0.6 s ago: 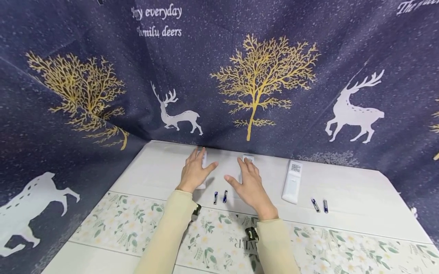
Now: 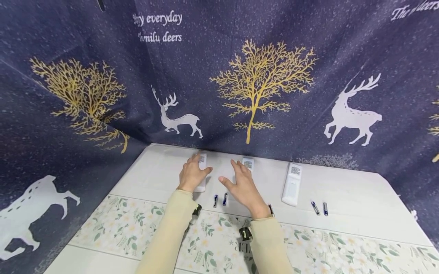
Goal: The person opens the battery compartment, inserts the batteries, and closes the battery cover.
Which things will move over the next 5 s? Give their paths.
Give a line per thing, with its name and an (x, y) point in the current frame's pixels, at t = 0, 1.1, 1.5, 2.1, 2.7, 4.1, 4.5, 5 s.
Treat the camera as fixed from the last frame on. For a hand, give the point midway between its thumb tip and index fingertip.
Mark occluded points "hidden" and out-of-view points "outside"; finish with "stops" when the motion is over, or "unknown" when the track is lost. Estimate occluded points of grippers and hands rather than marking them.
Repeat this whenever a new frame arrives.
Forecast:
left hand: (204, 161) (199, 165) (199, 164) (199, 159) (196, 155) (195, 151) stops

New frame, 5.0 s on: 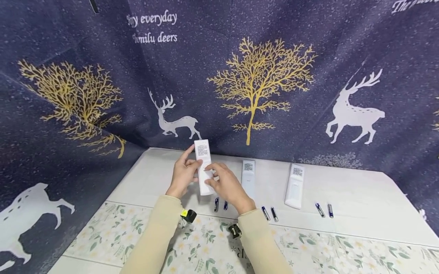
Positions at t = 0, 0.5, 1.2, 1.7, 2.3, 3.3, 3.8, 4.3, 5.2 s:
white battery cover: (205, 177) (205, 177) (204, 179) (205, 179) (203, 180) (210, 171) (218, 174) (220, 180) (217, 185)
right hand: (204, 176) (204, 176) (205, 177) (207, 178) (207, 174) (217, 166) (223, 169) (224, 174) (220, 180)

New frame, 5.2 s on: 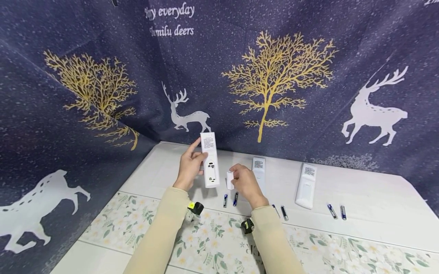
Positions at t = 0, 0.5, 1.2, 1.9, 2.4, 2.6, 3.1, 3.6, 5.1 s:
blue and silver battery: (226, 200) (226, 200) (226, 200) (226, 200) (226, 200) (225, 200) (226, 199) (222, 196) (227, 167)
right hand: (231, 177) (231, 178) (230, 180) (224, 190) (224, 196) (224, 197) (224, 201) (222, 195) (226, 164)

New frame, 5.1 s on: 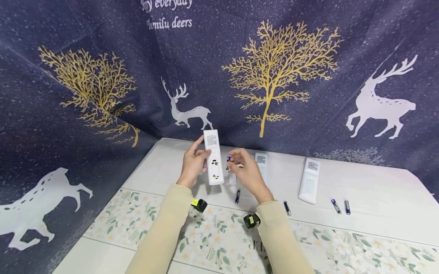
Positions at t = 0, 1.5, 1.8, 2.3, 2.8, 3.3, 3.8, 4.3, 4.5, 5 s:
blue and silver battery: (228, 163) (216, 169) (216, 169) (216, 170) (218, 172) stops
right hand: (227, 160) (215, 164) (220, 159) (219, 159) (221, 155) stops

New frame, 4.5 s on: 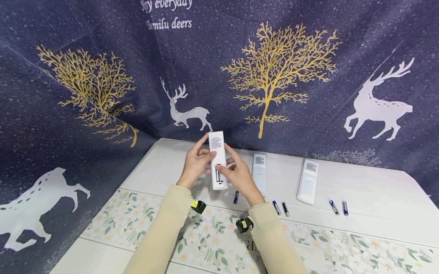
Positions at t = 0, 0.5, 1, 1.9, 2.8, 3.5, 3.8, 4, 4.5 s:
right hand: (220, 155) (221, 155) (221, 155) (224, 158) (234, 173) (232, 191) (233, 196) stops

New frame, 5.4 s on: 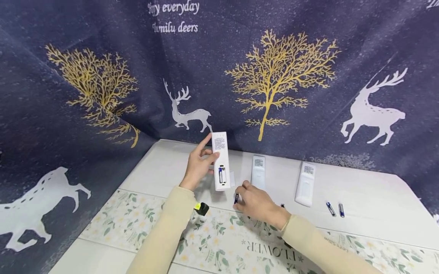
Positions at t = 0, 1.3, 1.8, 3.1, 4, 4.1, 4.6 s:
blue and silver battery: (237, 199) (238, 200) (238, 197) (234, 181) (232, 177) (231, 177) (227, 174)
right hand: (234, 201) (235, 199) (236, 196) (231, 178) (229, 174) stops

